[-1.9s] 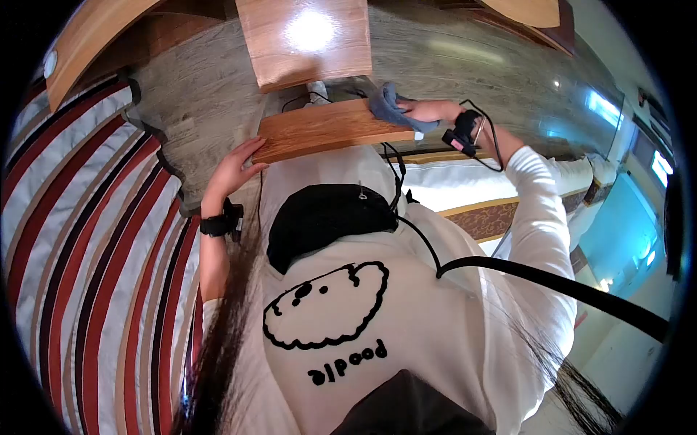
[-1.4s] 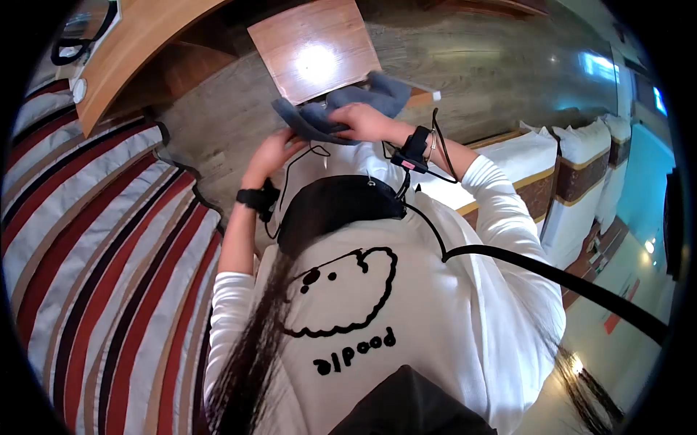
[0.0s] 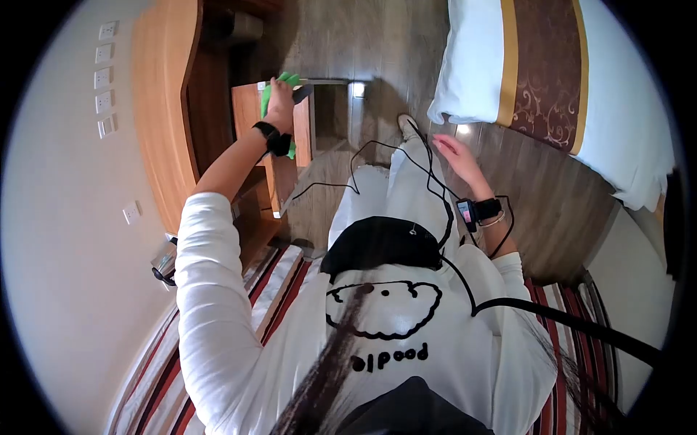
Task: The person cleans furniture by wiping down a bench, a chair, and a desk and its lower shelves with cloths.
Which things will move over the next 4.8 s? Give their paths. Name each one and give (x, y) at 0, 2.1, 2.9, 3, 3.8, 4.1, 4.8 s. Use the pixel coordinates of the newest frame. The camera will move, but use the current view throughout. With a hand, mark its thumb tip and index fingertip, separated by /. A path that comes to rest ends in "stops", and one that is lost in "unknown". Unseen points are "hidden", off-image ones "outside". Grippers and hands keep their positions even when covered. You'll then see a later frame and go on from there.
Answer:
gray and green cleaning cloth: (281, 96) (297, 198) (303, 122) (310, 155) (284, 239) (298, 242) (283, 199)
left hand: (284, 106)/(283, 95) (308, 205)/(301, 194) (303, 123)/(296, 112) (309, 157)/(303, 146) (299, 254)/(298, 244) (312, 276)/(309, 258) (257, 238)/(257, 229)
right hand: (438, 142)/(434, 135) (437, 133)/(433, 126) (425, 133)/(420, 127) (422, 133)/(417, 128) (334, 232)/(326, 212) (314, 246)/(312, 243) (292, 211)/(283, 202)

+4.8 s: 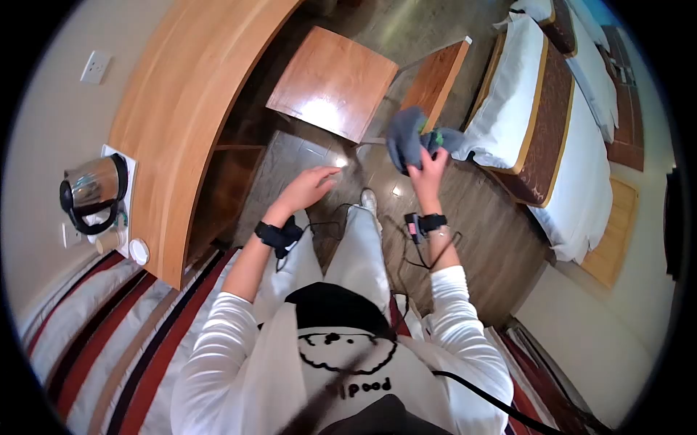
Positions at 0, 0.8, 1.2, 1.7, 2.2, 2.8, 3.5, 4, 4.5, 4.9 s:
gray and green cleaning cloth: (416, 139) (408, 130) (412, 142) (387, 124) (382, 122) (403, 137) (384, 133) (381, 140) (379, 125) (376, 126)
left hand: (334, 180)/(341, 167) (358, 109)/(365, 105) (360, 111)/(366, 107) (357, 97)/(363, 94) (367, 100)/(372, 97) (369, 102)/(376, 99) (380, 149)/(386, 134) (375, 148)/(382, 139) (368, 116)/(373, 117) (362, 120)/(366, 123)
right hand: (412, 160)/(422, 141) (418, 128)/(428, 122) (421, 128)/(427, 122) (388, 120)/(402, 121) (388, 126)/(390, 122) (426, 116)/(425, 116) (392, 138)/(395, 129) (381, 141)/(382, 133) (377, 124)/(388, 116) (374, 124)/(383, 118)

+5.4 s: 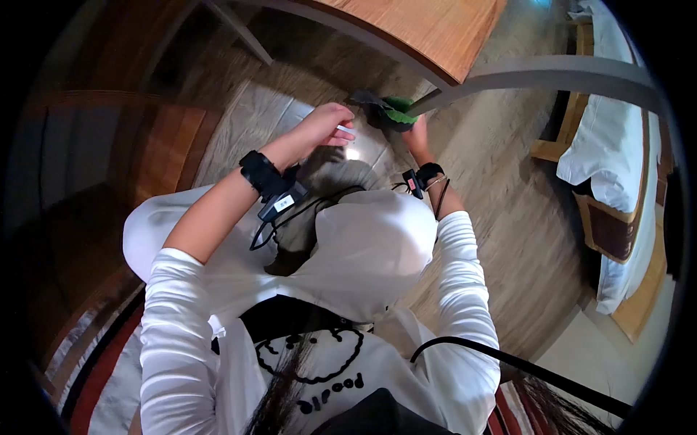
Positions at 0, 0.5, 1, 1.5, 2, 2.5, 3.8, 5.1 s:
gray and green cleaning cloth: (389, 112) (386, 114) (409, 91) (401, 109) (457, 178) (447, 119) (207, 20) (214, 23)
left hand: (350, 111)/(352, 114) (354, 124)/(355, 127) (381, 117)/(386, 119) (377, 127)/(381, 129) (447, 202)/(454, 142) (448, 107)/(446, 98) (185, 7)/(190, 3) (279, 29)/(280, 8)
right hand: (394, 115)/(404, 96) (392, 115)/(402, 104) (414, 94)/(434, 77) (405, 114)/(410, 101) (454, 186)/(482, 143) (453, 221)/(493, 192) (458, 206)/(468, 184) (428, 193)/(431, 171)

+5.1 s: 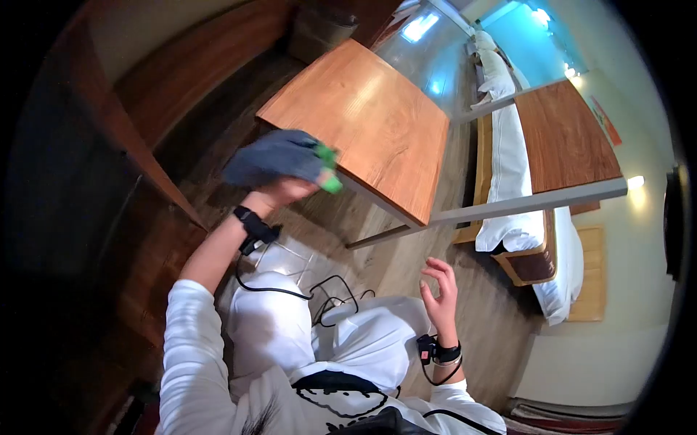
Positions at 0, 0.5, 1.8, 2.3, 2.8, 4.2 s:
gray and green cleaning cloth: (283, 161) (231, 151) (267, 142) (260, 160) (254, 174) (481, 314)
left hand: (335, 185)/(343, 171) (248, 161)/(244, 149) (287, 151)/(268, 125) (276, 162)/(257, 141) (264, 169)/(256, 158) (480, 337)/(480, 275)
right hand: (422, 284)/(423, 271) (422, 292)/(424, 279) (434, 289)/(436, 281) (443, 294)/(446, 285) (444, 294)/(446, 284) (457, 382)/(437, 353)

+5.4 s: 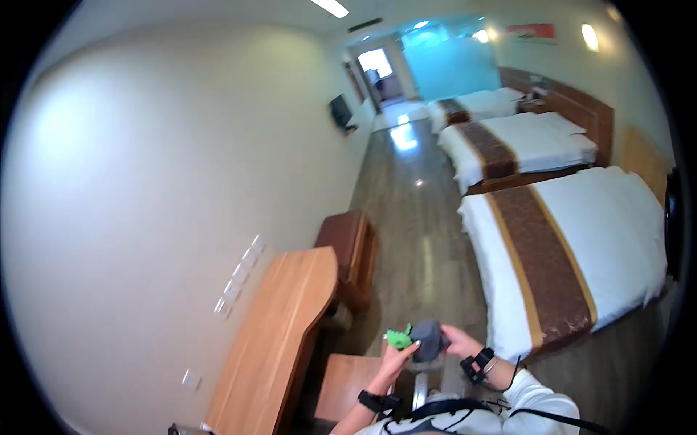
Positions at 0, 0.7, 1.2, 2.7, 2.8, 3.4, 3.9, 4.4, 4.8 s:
gray and green cleaning cloth: (419, 339) (371, 299) (353, 323) (335, 367) (335, 367) (326, 370) (325, 368) (353, 379) (355, 380)
left hand: (416, 340)/(412, 330) (380, 294)/(373, 288) (386, 316)/(377, 320) (362, 338)/(355, 342) (366, 337)/(361, 340) (377, 351)/(380, 353) (378, 351)/(381, 354) (385, 351)/(386, 353) (392, 350)/(392, 351)
right hand: (435, 322)/(423, 326) (377, 280)/(376, 297) (341, 319)/(347, 326) (336, 367)/(315, 361) (335, 368)/(315, 360) (333, 373)/(320, 373) (332, 376)/(326, 376) (351, 383)/(342, 384) (353, 380)/(349, 382)

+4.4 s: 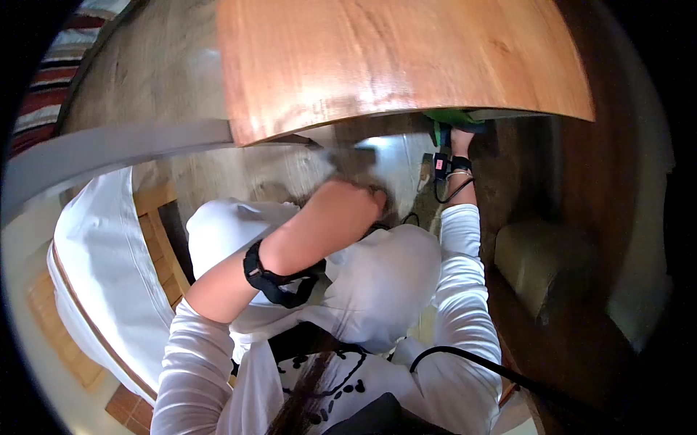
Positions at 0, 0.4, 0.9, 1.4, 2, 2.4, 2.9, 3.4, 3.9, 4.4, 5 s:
gray and green cleaning cloth: (454, 120) (450, 119) (316, 140) (285, 136) (307, 139) (308, 143) (288, 142) (300, 92) (149, 120) (56, 118) (53, 155)
left hand: (368, 210)/(367, 202) (347, 218)/(347, 212) (353, 228)/(349, 216) (323, 216)/(317, 196) (299, 212)/(297, 199) (284, 204)/(283, 196) (312, 215)/(299, 202) (240, 273)/(238, 261) (189, 193)/(81, 173) (174, 136)/(146, 89) (241, 84)/(202, 43)
right hand: (454, 108)/(472, 100) (453, 118)/(460, 112) (313, 141)/(309, 127) (277, 136)/(268, 120) (297, 137)/(293, 122) (301, 135)/(298, 123) (296, 143)/(291, 134) (250, 154)/(240, 122) (143, 144)/(123, 120) (103, 218)/(74, 190) (63, 192)/(33, 170)

